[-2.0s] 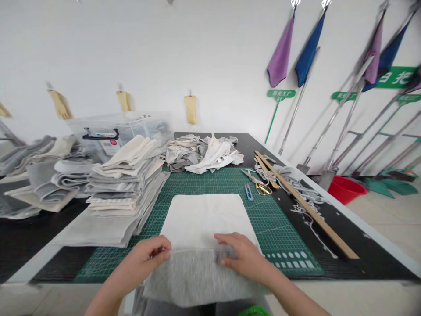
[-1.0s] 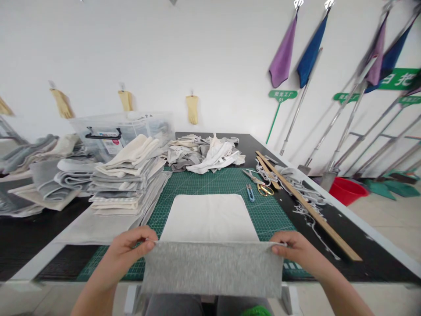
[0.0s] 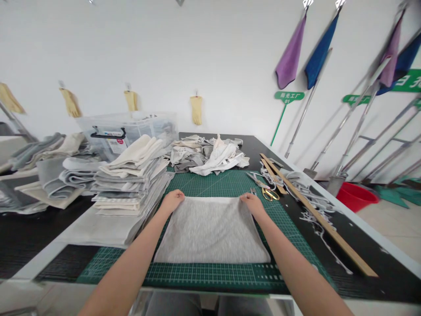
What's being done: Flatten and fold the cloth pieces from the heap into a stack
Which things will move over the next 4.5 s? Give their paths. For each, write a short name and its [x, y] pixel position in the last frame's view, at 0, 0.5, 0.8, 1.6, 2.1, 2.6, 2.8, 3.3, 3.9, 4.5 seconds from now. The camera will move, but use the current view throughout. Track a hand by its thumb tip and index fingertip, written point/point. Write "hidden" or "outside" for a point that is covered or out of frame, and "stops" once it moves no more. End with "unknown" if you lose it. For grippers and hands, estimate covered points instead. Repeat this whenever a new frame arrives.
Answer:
light grey cloth with white reverse: [212, 230] [213, 228] [213, 229] [213, 229] [213, 229] [212, 229] [212, 228] [212, 229] [207, 222] [215, 224]
left hand: [183, 197]/[185, 198] [183, 196]/[181, 196] [182, 198]/[181, 195] [182, 196]/[183, 194] [183, 197]/[184, 196] [182, 197]/[184, 195] [182, 197]/[183, 193] [181, 197]/[181, 191] [174, 197]/[174, 192] [182, 248]/[183, 249]
right hand: [241, 196]/[241, 201] [243, 198]/[242, 198] [242, 199]/[241, 194] [243, 199]/[244, 199] [245, 198]/[244, 196] [240, 200]/[240, 199] [240, 199]/[240, 200] [245, 198]/[245, 189] [225, 239]/[222, 239] [225, 312]/[212, 269]

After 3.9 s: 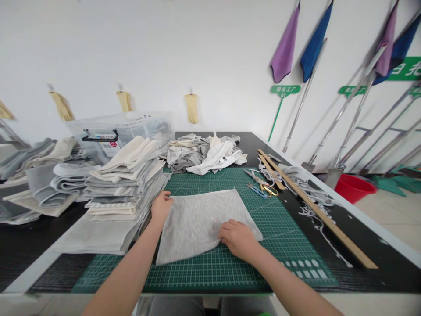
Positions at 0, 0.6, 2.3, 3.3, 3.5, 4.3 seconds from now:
light grey cloth with white reverse: [205, 223] [213, 225] [211, 257] [206, 228] [203, 232] [191, 230]
left hand: [171, 198]/[171, 194] [179, 251]/[181, 252] [160, 294]/[165, 300] [185, 208]/[184, 206] [186, 206]/[187, 205] [211, 253]/[212, 226]
right hand: [223, 240]/[221, 240] [224, 315]/[210, 272] [275, 312]/outside [229, 212]/[229, 209] [226, 220]/[227, 218] [214, 236]/[226, 238]

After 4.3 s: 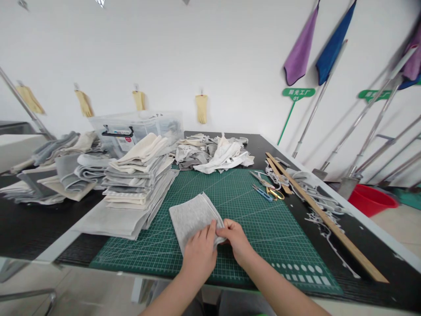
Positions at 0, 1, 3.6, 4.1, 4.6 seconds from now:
light grey cloth with white reverse: [196, 223] [193, 221] [135, 151] stops
left hand: [214, 247]/[216, 222] [176, 223]/[187, 220] [149, 137]/[146, 135] [155, 119]/[158, 120] [194, 157]/[196, 159]
right hand: [217, 231]/[229, 234] [222, 244]/[213, 223] [216, 242]/[213, 245] [206, 253]/[200, 252] [203, 207]/[199, 208]

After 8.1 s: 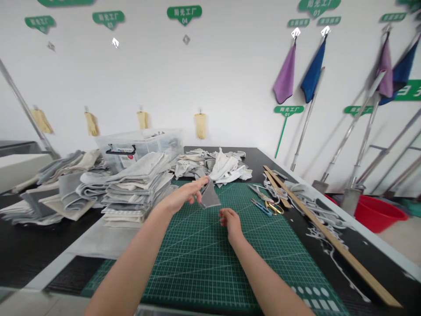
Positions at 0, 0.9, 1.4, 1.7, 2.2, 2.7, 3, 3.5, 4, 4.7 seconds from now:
dark grey cloth: [209, 194] [227, 210] [228, 224] [230, 233] [224, 237] [216, 243] [207, 222] [203, 237] [207, 241] [202, 244]
left hand: [203, 184]/[211, 180] [216, 198]/[226, 192] [218, 209]/[235, 206] [221, 221]/[232, 211] [217, 220]/[225, 224] [216, 217]/[213, 220] [209, 199]/[206, 202] [214, 193]/[212, 198] [218, 199]/[222, 196] [217, 210]/[232, 197]
right hand: [224, 210]/[221, 211] [224, 219]/[232, 201] [229, 219]/[228, 218] [237, 219]/[234, 213] [236, 224]/[234, 227] [252, 218]/[247, 220] [255, 217]/[251, 219] [244, 209]/[244, 201] [234, 219]/[243, 218] [229, 209]/[225, 211]

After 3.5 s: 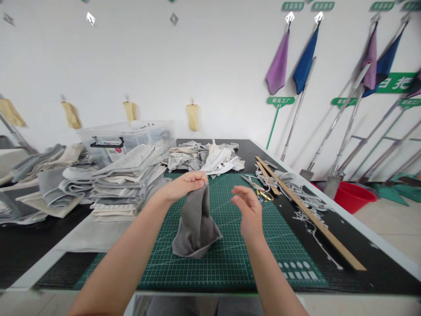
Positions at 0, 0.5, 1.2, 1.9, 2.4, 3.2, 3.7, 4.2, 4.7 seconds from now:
dark grey cloth: [196, 226] [200, 229] [195, 232] [205, 168] [215, 237] [217, 240] [219, 231] [218, 225] [218, 241]
left hand: [207, 183]/[204, 188] [210, 188]/[215, 184] [209, 198]/[224, 185] [178, 148]/[184, 147] [184, 278]/[188, 277] [183, 273]/[183, 276] [188, 237]/[188, 240] [200, 215]/[202, 216] [198, 219]/[201, 220]
right hand: [236, 196]/[236, 189] [226, 206]/[235, 205] [221, 197]/[218, 200] [232, 153]/[230, 152] [259, 266]/[248, 265] [258, 275]/[260, 281] [255, 240]/[256, 246] unknown

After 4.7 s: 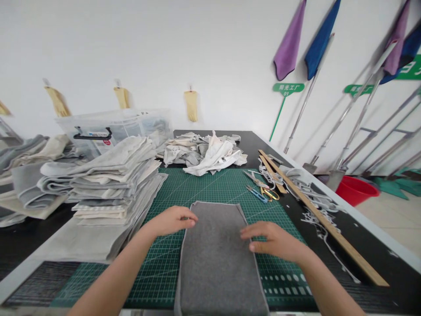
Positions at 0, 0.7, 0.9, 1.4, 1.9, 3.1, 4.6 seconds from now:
dark grey cloth: [218, 256] [218, 256] [216, 252] [216, 237] [215, 238] [211, 212] [212, 210]
left hand: [195, 228]/[198, 228] [196, 206]/[193, 199] [195, 203]/[191, 198] [193, 198]/[188, 193] [188, 213]/[195, 207] [188, 196]/[187, 197] [197, 221]/[203, 216]
right hand: [251, 252]/[242, 242] [241, 209]/[239, 200] [236, 207]/[237, 196] [230, 197]/[234, 187] [242, 225]/[233, 213] [237, 195]/[237, 200] [212, 248]/[204, 225]

